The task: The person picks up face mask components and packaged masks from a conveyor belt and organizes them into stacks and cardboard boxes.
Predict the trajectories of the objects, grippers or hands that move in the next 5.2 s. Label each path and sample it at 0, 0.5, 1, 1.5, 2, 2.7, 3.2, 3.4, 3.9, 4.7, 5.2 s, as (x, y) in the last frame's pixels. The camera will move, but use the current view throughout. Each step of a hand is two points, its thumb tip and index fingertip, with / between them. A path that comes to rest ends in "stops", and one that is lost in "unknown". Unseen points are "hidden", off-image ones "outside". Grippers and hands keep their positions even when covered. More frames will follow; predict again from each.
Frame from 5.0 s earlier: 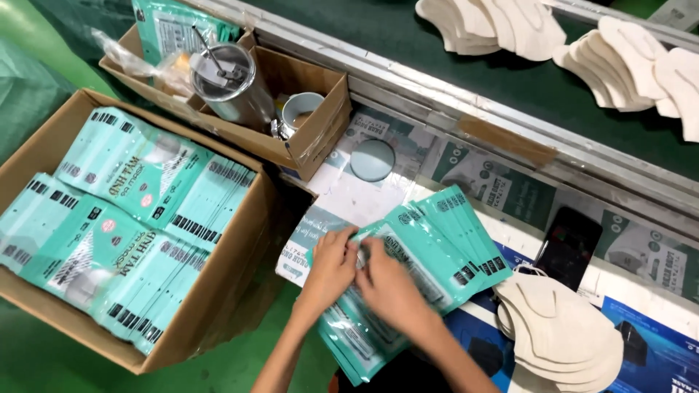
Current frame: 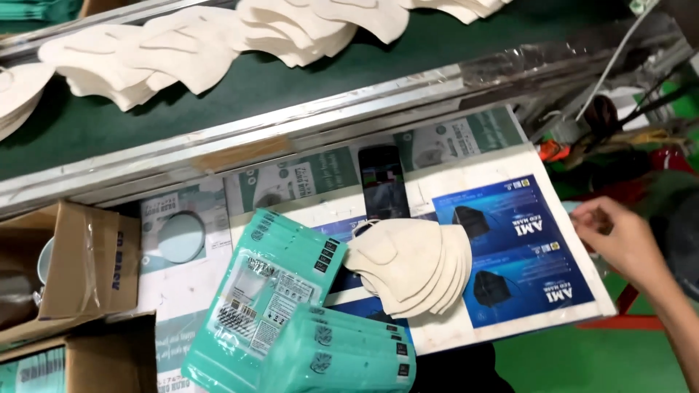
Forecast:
stack of teal packaging bags: (262, 300) (262, 300) (262, 300) (262, 300) (262, 300) (262, 300) (262, 300) (262, 300) (262, 300) (289, 306) (277, 310)
stack of teal packaging bags: hidden (338, 382) outside outside (416, 347) (593, 341) (586, 333) (580, 316) (427, 315) (386, 334) (385, 321)
stack of white face masks: (413, 265) (413, 265) (413, 265) (413, 265) (395, 268) (411, 254) (410, 251) (416, 273) outside (226, 334) (209, 344)
right hand: (577, 225)/(582, 218) outside outside (424, 389)/(401, 352) (455, 352)/(445, 314) outside/(641, 364) outside/(617, 372) (579, 369)/(570, 346) (452, 307)/(451, 289) (409, 331)/(417, 307) (410, 320)/(417, 300)

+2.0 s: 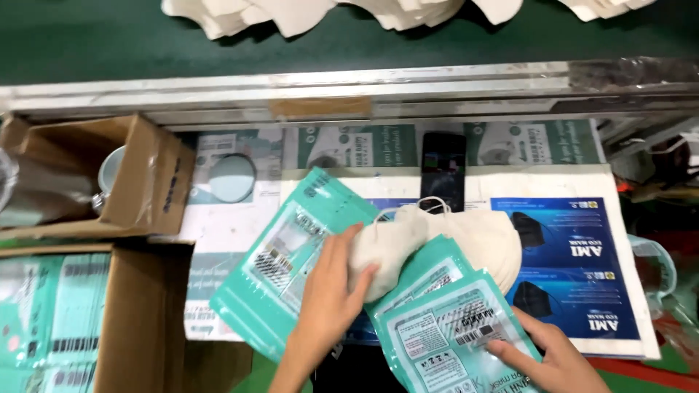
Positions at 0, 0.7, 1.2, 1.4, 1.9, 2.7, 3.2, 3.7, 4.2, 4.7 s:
stack of teal packaging bags: (286, 260) (286, 260) (286, 260) (286, 260) (286, 260) (329, 257) (321, 256) (311, 265) (316, 265) (288, 274)
stack of teal packaging bags: (453, 325) (620, 368) (613, 359) (612, 340) (470, 297) (426, 305) (424, 294) (429, 291) (434, 290) (418, 289)
stack of white face masks: (442, 246) (454, 237) (453, 234) (463, 255) (233, 319) (261, 270) (247, 274) (240, 289) (252, 295) (234, 310)
left hand: (370, 263)/(358, 227) (516, 301)/(515, 237) (497, 269)/(525, 236) (475, 273)/(482, 224) (185, 319)/(201, 270) (256, 235)/(282, 214) (232, 241)/(254, 226) (217, 267)/(244, 251) (227, 279)/(255, 261) (207, 306)/(224, 280)
right hand: (490, 340)/(483, 303) outside outside (595, 391)/(589, 367) (495, 296)/(494, 279) (447, 309)/(455, 289) (447, 299)/(454, 282) (448, 293)/(452, 277) stops

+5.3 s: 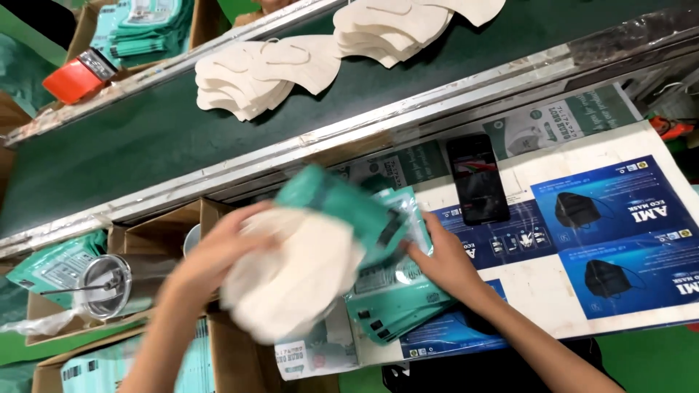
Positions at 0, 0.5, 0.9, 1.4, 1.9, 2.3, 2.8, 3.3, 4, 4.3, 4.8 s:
stack of teal packaging bags: (344, 216) (323, 269) (339, 251) stops
stack of teal packaging bags: (393, 278) (408, 274) (415, 285) stops
stack of white face masks: (293, 273) (348, 241) (397, 293) (556, 291) (574, 283) (524, 247) (556, 261) (563, 272) (567, 271) (557, 260) (532, 279)
left hand: (275, 244)/(280, 209) (332, 218)/(331, 197) (364, 285)/(345, 252) (532, 315)/(469, 248) (542, 305)/(481, 230) (501, 268)/(474, 240) (551, 307)/(496, 223) (549, 302)/(527, 235) (527, 286)/(485, 239) (552, 330)/(526, 288) (505, 296)/(497, 283)
right hand: (403, 244)/(413, 214) (436, 278)/(432, 247) (498, 314)/(484, 256) (576, 307)/(605, 247) (619, 311)/(646, 237) (613, 267)/outside (593, 291)/(610, 254) (562, 300)/(579, 249) (584, 319)/(612, 279) (552, 334)/(560, 306) (597, 286)/(626, 262)

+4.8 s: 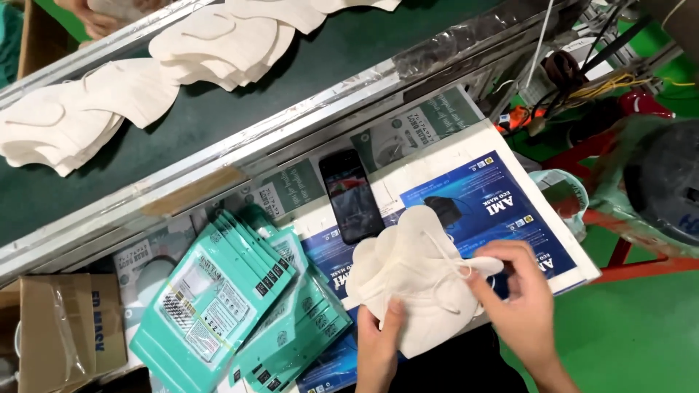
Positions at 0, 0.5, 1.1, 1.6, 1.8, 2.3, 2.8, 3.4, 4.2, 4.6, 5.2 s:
stack of white face masks: (415, 282) (406, 293) (403, 291) (444, 312) (438, 316) (416, 288) (438, 290) (428, 292) (417, 302) (415, 309) (415, 281)
left hand: (396, 303)/(393, 290) (388, 300)/(380, 283) (396, 297)/(381, 274) (409, 299)/(401, 274) (405, 296)/(395, 270) (410, 301)/(393, 274) (434, 324)/(409, 275) (413, 314)/(391, 279) (430, 314)/(416, 279) (422, 327)/(378, 262) (422, 320)/(415, 293)
right hand: (464, 279)/(481, 252) (600, 300)/(612, 288) (594, 295)/(615, 262) (436, 326)/(412, 294) (421, 292)/(397, 247) (429, 279)/(438, 218) (467, 247)/(474, 232) (450, 268)/(448, 232) (417, 295)/(404, 257) (445, 325)/(430, 268) (440, 297)/(441, 255)

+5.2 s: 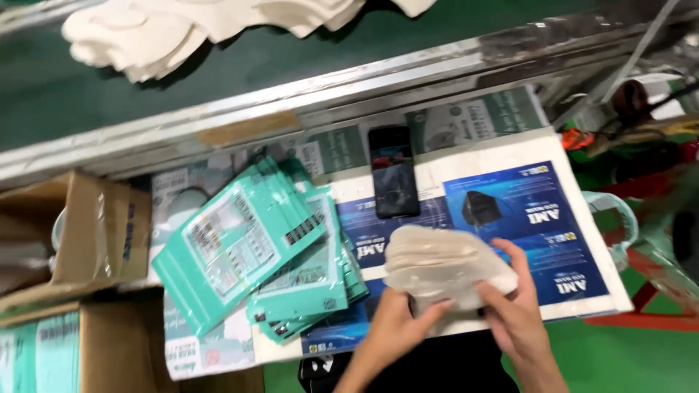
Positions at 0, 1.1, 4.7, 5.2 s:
stack of white face masks: (446, 267) (469, 249) hidden hidden
left hand: (450, 305)/(446, 278) (292, 310)/(303, 277) unknown
right hand: (467, 289)/(475, 249) (468, 266)/(477, 232) unknown

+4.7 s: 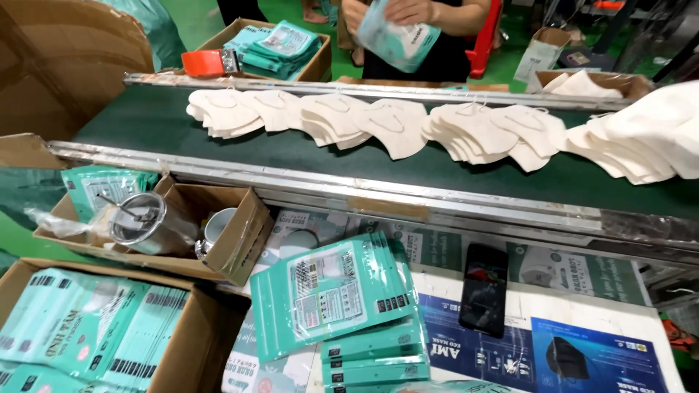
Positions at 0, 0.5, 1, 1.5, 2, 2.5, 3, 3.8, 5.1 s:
single teal mask bag: hidden hidden (375, 357) (290, 273) (162, 102) (180, 79) (180, 79) hidden hidden
stack of white face masks: (360, 122) (360, 122) (360, 122) (360, 122) (360, 122) (261, 87) (298, 208) (515, 383) outside

